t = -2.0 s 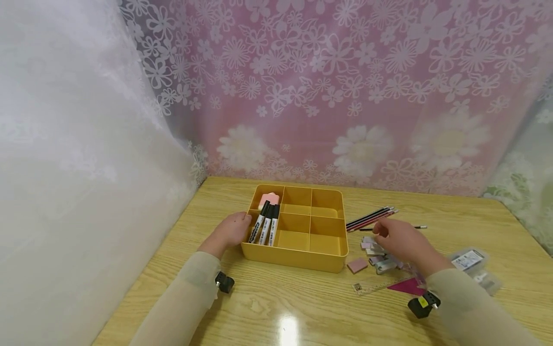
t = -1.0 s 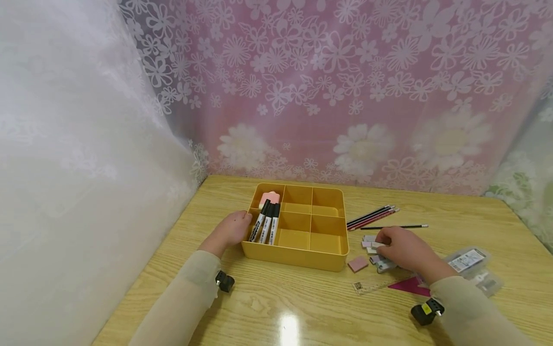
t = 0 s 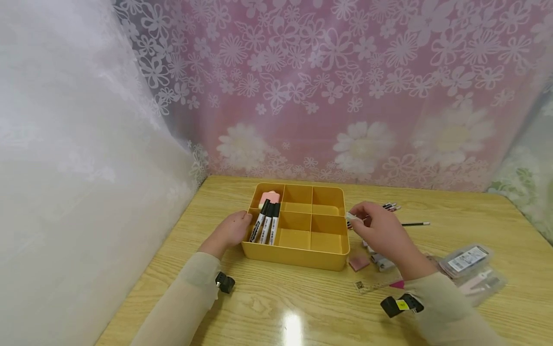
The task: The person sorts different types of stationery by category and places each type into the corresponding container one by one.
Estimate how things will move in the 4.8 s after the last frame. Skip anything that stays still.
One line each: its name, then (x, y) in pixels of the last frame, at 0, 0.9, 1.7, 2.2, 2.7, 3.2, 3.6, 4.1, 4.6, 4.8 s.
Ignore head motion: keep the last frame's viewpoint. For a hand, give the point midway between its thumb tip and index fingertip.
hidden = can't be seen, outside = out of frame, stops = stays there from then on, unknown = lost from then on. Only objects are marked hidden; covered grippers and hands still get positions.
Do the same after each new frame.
white-grey eraser: (352, 217) (307, 228) (293, 244) stops
grey eraser: (370, 237) (370, 237) (370, 237) (370, 237) (370, 237) (370, 237) (370, 237) (372, 237) (370, 229) (367, 224)
right hand: (354, 219) (309, 230) (311, 228) (339, 223) (361, 225) (369, 231) (371, 235) (370, 238) (370, 228) (368, 223)

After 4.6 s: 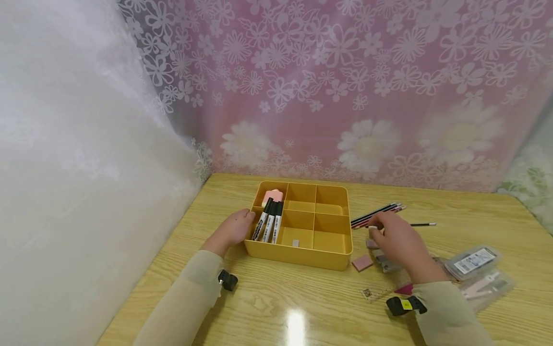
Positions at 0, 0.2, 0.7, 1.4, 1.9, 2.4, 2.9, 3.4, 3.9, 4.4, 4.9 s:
grey eraser: (373, 230) (370, 225) (350, 227) (301, 234) hidden hidden hidden hidden hidden hidden hidden
lilac eraser: (372, 243) (372, 243) (372, 243) (372, 243) (372, 243) (372, 243) (372, 243) (372, 243) (371, 244) (373, 241) (366, 224)
right hand: (374, 228) (372, 223) (354, 222) (308, 232) (323, 230) (360, 224) (371, 234) (371, 243) (374, 247) (375, 243) (367, 227)

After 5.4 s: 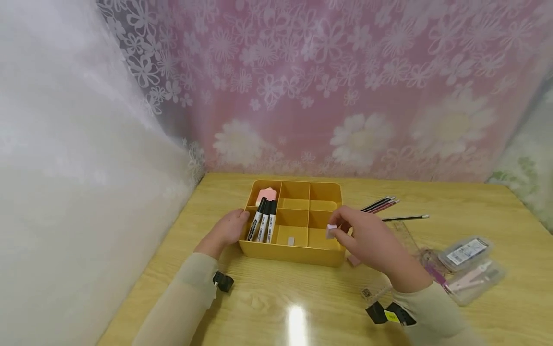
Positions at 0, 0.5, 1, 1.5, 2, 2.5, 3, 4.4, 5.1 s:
lilac eraser: (331, 231) (303, 230) (291, 236) (296, 242) stops
pink eraser: (353, 260) (353, 260) (353, 260) (353, 260) (353, 260) (354, 259) (355, 259) (363, 250) (342, 238)
right hand: (334, 230) (306, 231) (296, 227) (327, 226) (363, 234) (353, 257) (352, 258) (366, 250) (344, 242)

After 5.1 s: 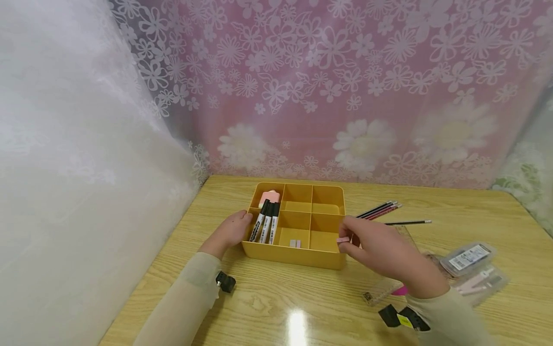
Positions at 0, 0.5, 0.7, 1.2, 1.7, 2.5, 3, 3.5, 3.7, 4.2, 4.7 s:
pink eraser: (344, 240) (310, 233) (304, 231) (293, 238) (283, 245) stops
cream eraser: hidden hidden hidden hidden hidden (374, 252) (374, 252) (376, 250) (376, 251) (375, 246) (363, 239)
right hand: (346, 244) (313, 235) (307, 234) (311, 231) (342, 232) (374, 243) (376, 252) (376, 252) (379, 254) (378, 249) (365, 238)

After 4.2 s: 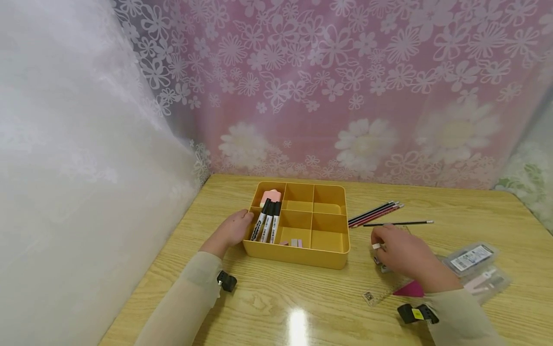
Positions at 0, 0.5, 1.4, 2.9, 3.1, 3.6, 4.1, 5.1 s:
cream eraser: (377, 246) (364, 239) (307, 226) (287, 232) stops
right hand: (380, 249) (366, 238) (311, 228) (346, 225) (359, 224) (381, 224) (390, 239) (394, 246)

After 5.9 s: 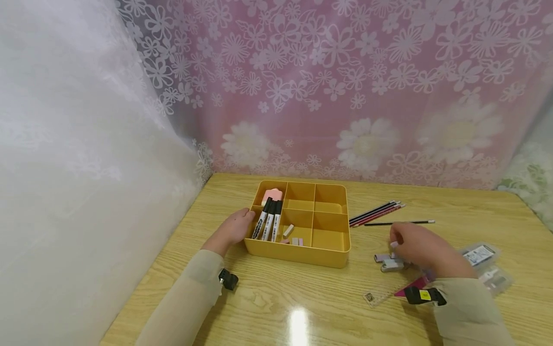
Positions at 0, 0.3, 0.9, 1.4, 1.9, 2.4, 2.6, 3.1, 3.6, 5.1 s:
lilac eraser: (394, 245) (389, 236) (355, 226) (318, 224) (302, 218) (290, 240) stops
right hand: (397, 246) (392, 238) (363, 225) (323, 224) (306, 219) (307, 215) (309, 215) (335, 218) (365, 227) (380, 259)

